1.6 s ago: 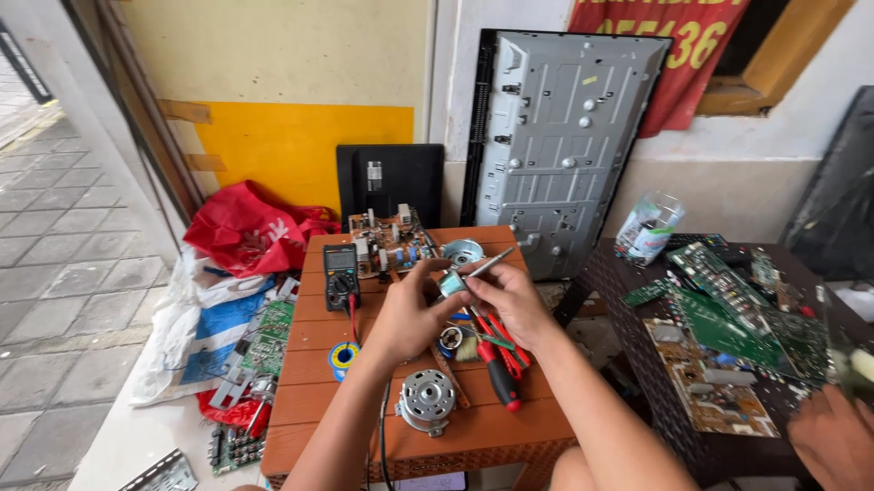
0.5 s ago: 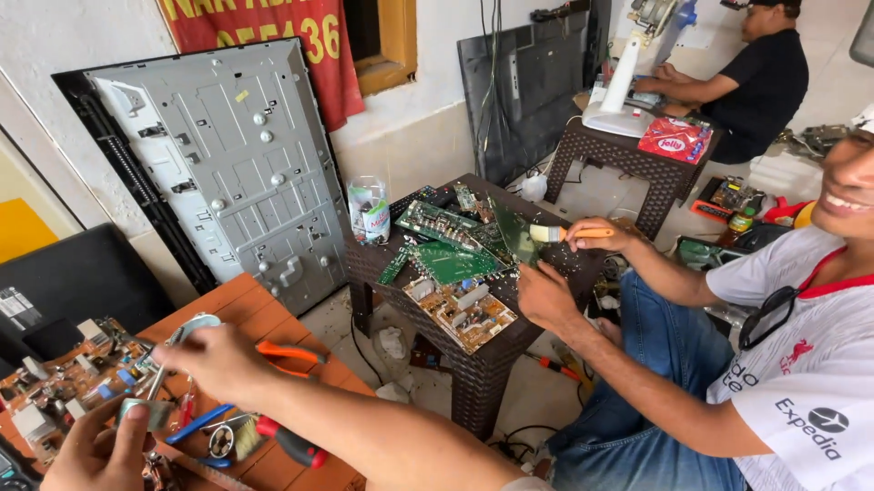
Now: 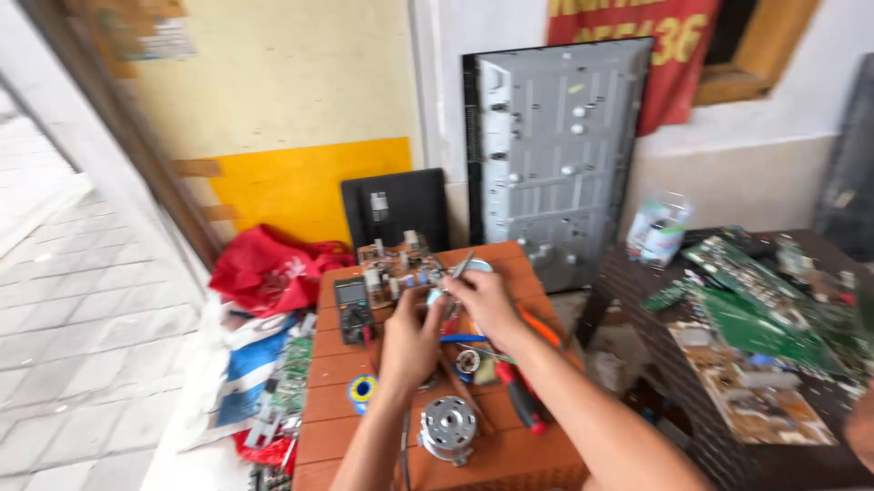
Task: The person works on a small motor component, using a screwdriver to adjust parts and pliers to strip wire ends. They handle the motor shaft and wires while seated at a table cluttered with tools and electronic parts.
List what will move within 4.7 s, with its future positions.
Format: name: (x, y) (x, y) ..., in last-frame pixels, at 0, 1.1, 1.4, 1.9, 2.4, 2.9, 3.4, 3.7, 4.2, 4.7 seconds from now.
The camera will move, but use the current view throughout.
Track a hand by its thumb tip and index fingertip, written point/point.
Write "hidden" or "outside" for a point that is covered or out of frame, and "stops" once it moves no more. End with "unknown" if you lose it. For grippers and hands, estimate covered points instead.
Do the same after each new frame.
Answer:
motor rotor with steel shaft: (436, 296) (432, 279) (454, 290) (461, 302) (480, 289) (455, 285) (439, 282) (440, 283) (449, 286) (458, 282)
left hand: (444, 295)/(435, 287) (407, 282)/(415, 270) (446, 296)/(441, 275) (439, 294)/(451, 294) (467, 290)/(472, 298) (427, 287)/(437, 300) (406, 282)/(414, 291) (411, 282)/(418, 292) (417, 284)/(421, 294) (428, 285)/(427, 281)
right hand: (440, 275)/(447, 290) (454, 310)/(453, 316) (490, 294)/(484, 288) (499, 305)/(497, 303) (527, 266)/(519, 286) (505, 293)/(501, 285) (490, 281)/(491, 288) (494, 280)/(500, 303) (499, 280)/(494, 287) (509, 265)/(508, 268)

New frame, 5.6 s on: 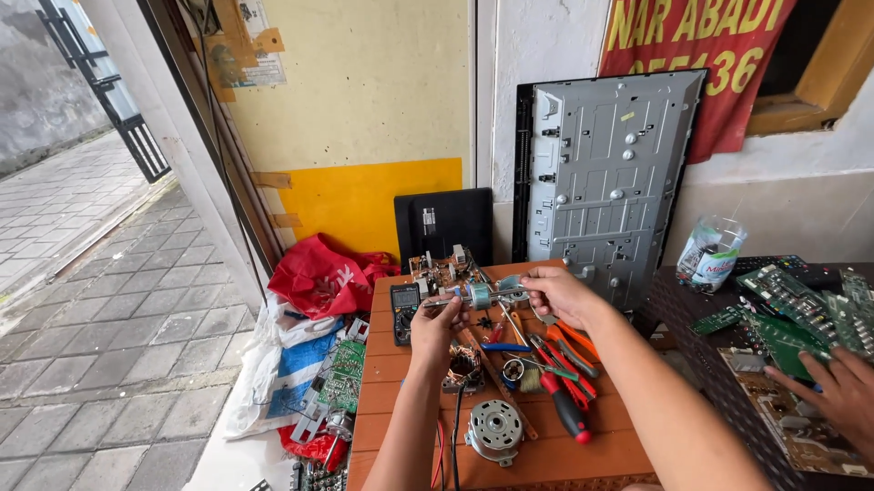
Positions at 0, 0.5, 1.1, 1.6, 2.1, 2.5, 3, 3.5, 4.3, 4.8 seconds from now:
motor rotor with steel shaft: (479, 295) (484, 295) (481, 296) (487, 301) (480, 298) (486, 301) (487, 298) (477, 300) (481, 303) (527, 261)
left hand: (457, 298)/(453, 297) (466, 294)/(464, 297) (463, 294)/(461, 301) (469, 298)/(468, 302) (463, 297)/(460, 299) (462, 297)/(459, 299) (456, 297)/(455, 300) (461, 296)/(459, 302) (428, 288)/(431, 295) (492, 327)/(478, 325)
right hand: (523, 280)/(524, 282) (532, 299)/(528, 294) (529, 277)/(522, 292) (531, 289)/(525, 293) (525, 287)/(520, 289) (527, 287)/(527, 293) (531, 285)/(527, 284) (516, 292)/(516, 295) (508, 302)/(508, 319) (544, 272)/(530, 286)

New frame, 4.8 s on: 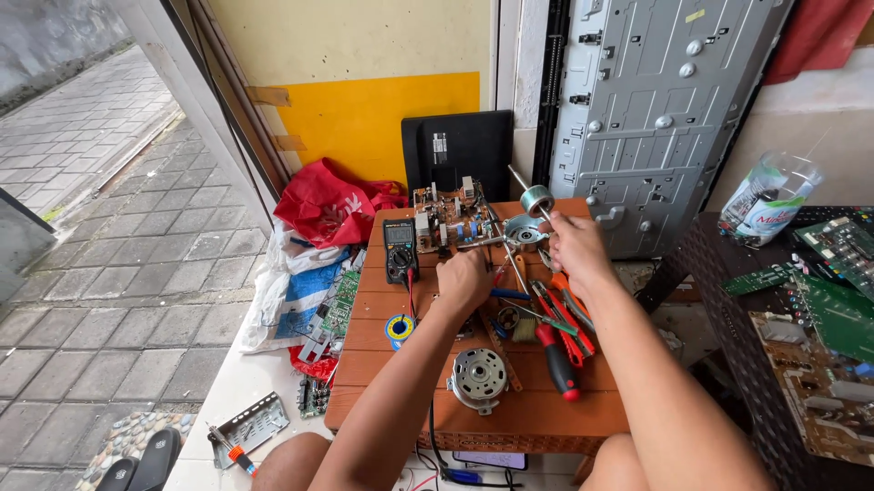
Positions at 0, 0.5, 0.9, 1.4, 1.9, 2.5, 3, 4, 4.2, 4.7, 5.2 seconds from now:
motor rotor with steel shaft: (537, 200) (462, 228) (406, 218) (370, 221) (431, 243) (461, 282) (468, 289) (424, 248) (410, 243) (420, 257) (417, 261)
small black plastic motor part: (484, 265) (484, 265) (484, 265) (493, 241) (504, 207) (504, 197) (510, 197) (418, 228) (402, 224) (412, 240) (408, 243)
left hand: (493, 272)/(479, 268) (448, 222)/(470, 234) (387, 203)/(420, 215) (348, 209)/(384, 220) (413, 221)/(445, 240) (460, 261)/(480, 274) (469, 271)/(483, 277) (401, 232)/(437, 230) (383, 234)/(423, 235) (397, 237)/(427, 227) (410, 249)/(430, 229)
right hand: (555, 215)/(537, 231) (472, 251)/(461, 265) (519, 251)/(510, 247) (481, 270)/(482, 269) (519, 205)/(507, 197) (524, 189)/(508, 180) (520, 208)/(515, 187) (508, 197)/(503, 205) (526, 247)/(522, 246) (506, 270)/(503, 264) (496, 272)/(494, 275)

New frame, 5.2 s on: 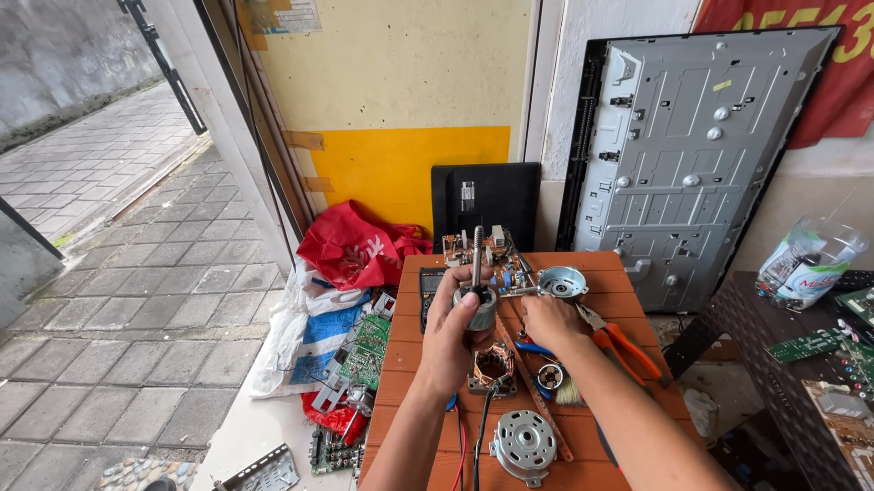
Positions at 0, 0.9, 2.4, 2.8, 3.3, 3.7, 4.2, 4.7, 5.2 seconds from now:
motor rotor with steel shaft: (477, 308) (505, 293) (523, 311) (514, 315) (514, 316) (515, 317) (517, 318) (522, 320) (524, 321)
small black plastic motor part: (477, 292) (486, 276) (503, 299) (496, 302) (495, 304) (500, 305) (511, 306) stops
left hand: (474, 297)/(487, 278) (457, 287)/(477, 279) (498, 305)/(501, 304) (486, 302)/(490, 310) (495, 306)/(497, 311) (501, 308)/(500, 311) (513, 308)/(510, 312) (510, 310)/(507, 314) (508, 314)/(506, 317)
right hand: (527, 317)/(525, 320) (513, 327)/(503, 338) (570, 322)/(565, 305) (569, 300)/(577, 344) (568, 298)/(575, 337) (568, 299)/(574, 327) (577, 294)/(583, 329) (579, 297)/(575, 307) (563, 319)/(557, 315)

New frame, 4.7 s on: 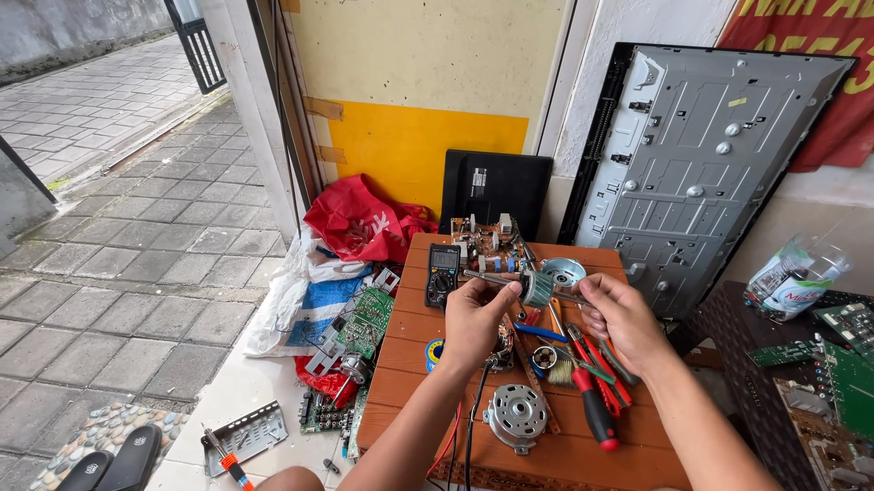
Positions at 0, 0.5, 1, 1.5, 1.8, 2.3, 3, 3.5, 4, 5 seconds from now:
motor rotor with steel shaft: (538, 289) (556, 289) (592, 282) (559, 297) (558, 297) (555, 306) stops
small black plastic motor part: (523, 285) (518, 287) (440, 248) (492, 281) (500, 285) (509, 278) (508, 278) (506, 280) (515, 282) (530, 280)
red-handled cutting pliers: (597, 370) (597, 370) (597, 370) (597, 370) (597, 370) (597, 370) (600, 369) (599, 371) (606, 354) (583, 292)
left hand: (519, 286)/(515, 290) (517, 289)/(514, 293) (431, 246)/(437, 247) (483, 279)/(487, 280) (492, 282)/(500, 278) (497, 279)/(506, 273) (494, 274)/(513, 267) (494, 277)/(515, 278) (506, 280)/(521, 272) (537, 290)/(536, 270)
right hand: (585, 282)/(579, 292) (568, 301)/(561, 297) (609, 297)/(603, 305) (566, 313)/(562, 309) (571, 317)/(568, 308) (602, 330)/(604, 336) (584, 355)/(591, 356) (584, 354)/(593, 344) (589, 342)/(597, 338) (573, 299)/(566, 280)

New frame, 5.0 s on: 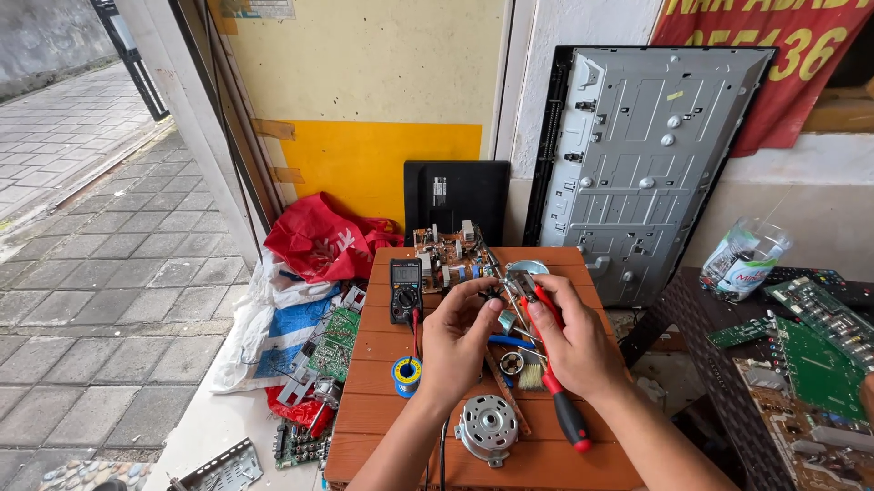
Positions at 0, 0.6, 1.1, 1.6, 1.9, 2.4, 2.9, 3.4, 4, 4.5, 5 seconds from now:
small black plastic motor part: (490, 292) (494, 291) (498, 295) (502, 292) (501, 297) (500, 300) (506, 304) (508, 305) (508, 305) (506, 303) (498, 307)
red-handled cutting pliers: (538, 303) (534, 307) (530, 312) (558, 303) (532, 303) (532, 303) (526, 303) stops
left hand: (498, 301)/(495, 280) (503, 302)/(495, 280) (506, 307)/(497, 286) (506, 305)/(499, 286) (507, 311)/(499, 288) (503, 311)/(496, 291) (506, 311)/(504, 291) (509, 312)/(510, 293) (510, 315)/(504, 293) (510, 313)/(501, 287) (505, 313)/(496, 292)
right hand: (535, 306)/(527, 287) (528, 311)/(521, 290) (519, 307)/(513, 299) (552, 299)/(547, 287) (524, 306)/(516, 296) (523, 305)/(517, 299) stops

